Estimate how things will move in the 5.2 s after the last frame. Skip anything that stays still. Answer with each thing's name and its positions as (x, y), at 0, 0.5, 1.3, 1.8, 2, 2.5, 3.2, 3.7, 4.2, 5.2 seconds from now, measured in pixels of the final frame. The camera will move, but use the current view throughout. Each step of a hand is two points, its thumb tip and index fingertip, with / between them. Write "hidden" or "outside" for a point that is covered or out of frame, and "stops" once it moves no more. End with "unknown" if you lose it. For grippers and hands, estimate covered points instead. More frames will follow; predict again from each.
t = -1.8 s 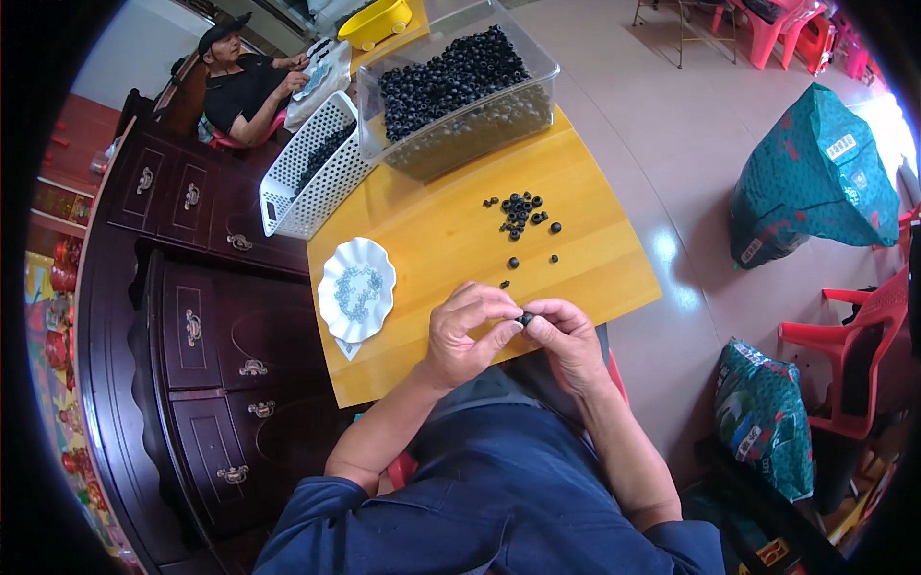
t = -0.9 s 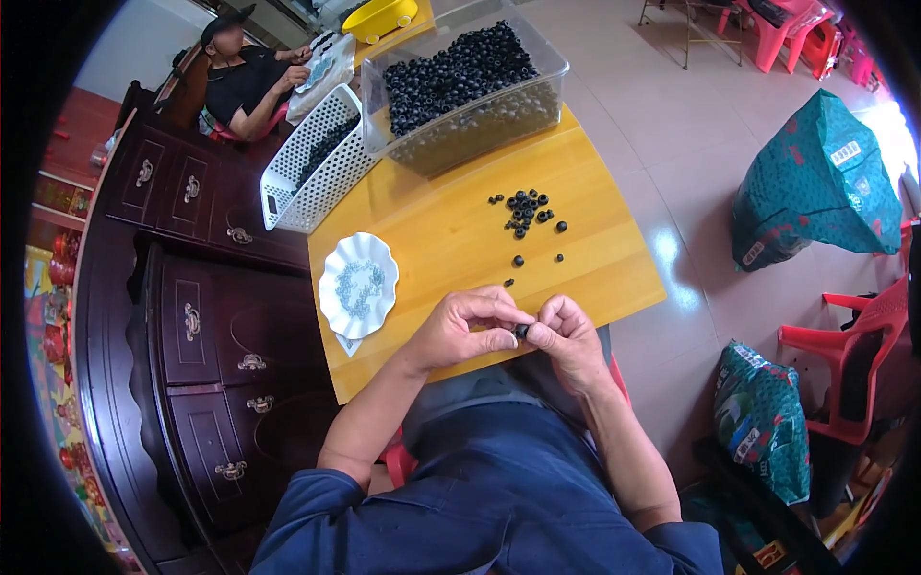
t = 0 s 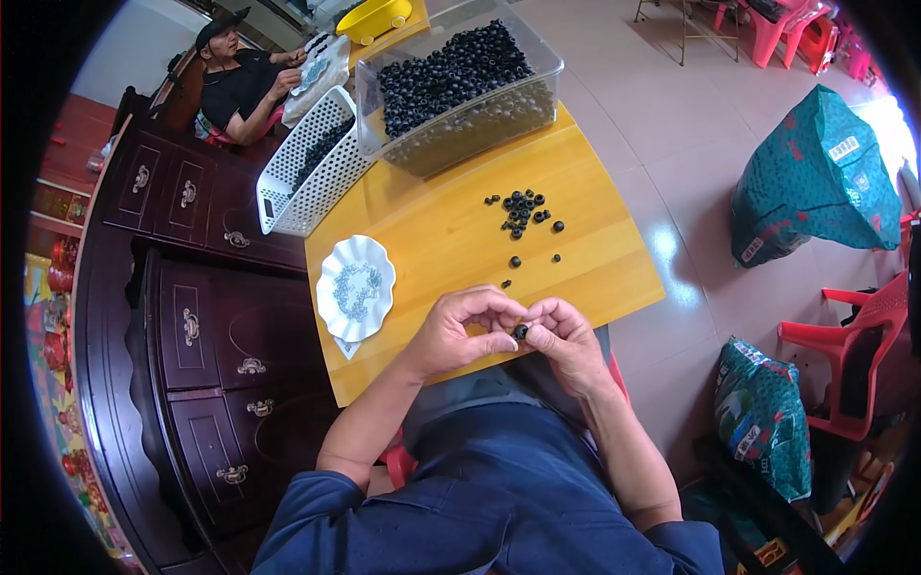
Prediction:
right hand: (531, 327)/(528, 316) (534, 330)/(543, 323) (530, 340)/(541, 329) (527, 339)/(537, 328) (523, 341)/(533, 332) (523, 346)/(532, 337) (521, 346)/(531, 341) (524, 342)/(535, 334) (525, 339)/(534, 333) (523, 333)/(529, 330)

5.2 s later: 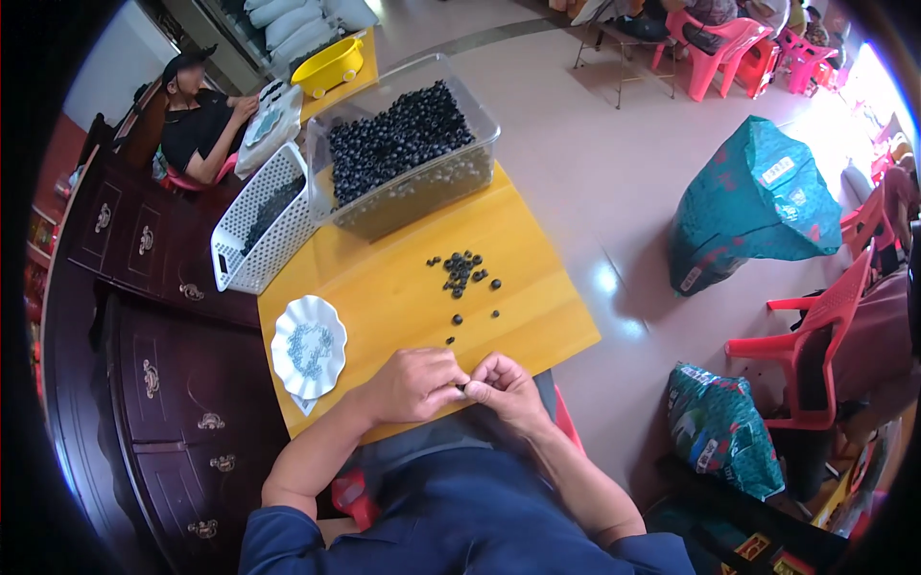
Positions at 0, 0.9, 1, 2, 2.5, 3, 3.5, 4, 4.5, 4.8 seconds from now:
black plastic cap assembly: (462, 387) (461, 385) (460, 386) (278, 252) hidden hidden hidden hidden hidden hidden
round black plastic cap: hidden hidden hidden hidden hidden hidden hidden (454, 293) (442, 300) (433, 305)
small black plastic insert: hidden hidden hidden hidden hidden hidden hidden hidden (418, 295) (389, 291)
left hand: (459, 395)/(462, 385) (462, 399)/(461, 388) (463, 400)/(462, 388) (280, 262)/(279, 250) (295, 350)/(294, 342) (334, 364)/(331, 354) (324, 367)/(323, 357) (323, 364)/(323, 358) (318, 361)/(318, 355) (324, 351)/(323, 346)
right hand: (469, 384)/(475, 381) (466, 382)/(473, 380) (467, 383)/(473, 381) (434, 390)/(437, 390) (437, 383)/(441, 383) (433, 388)/(438, 386) (430, 387)/(432, 384) (456, 331)/(462, 295) (431, 344)/(434, 305) (439, 360)/(435, 324)

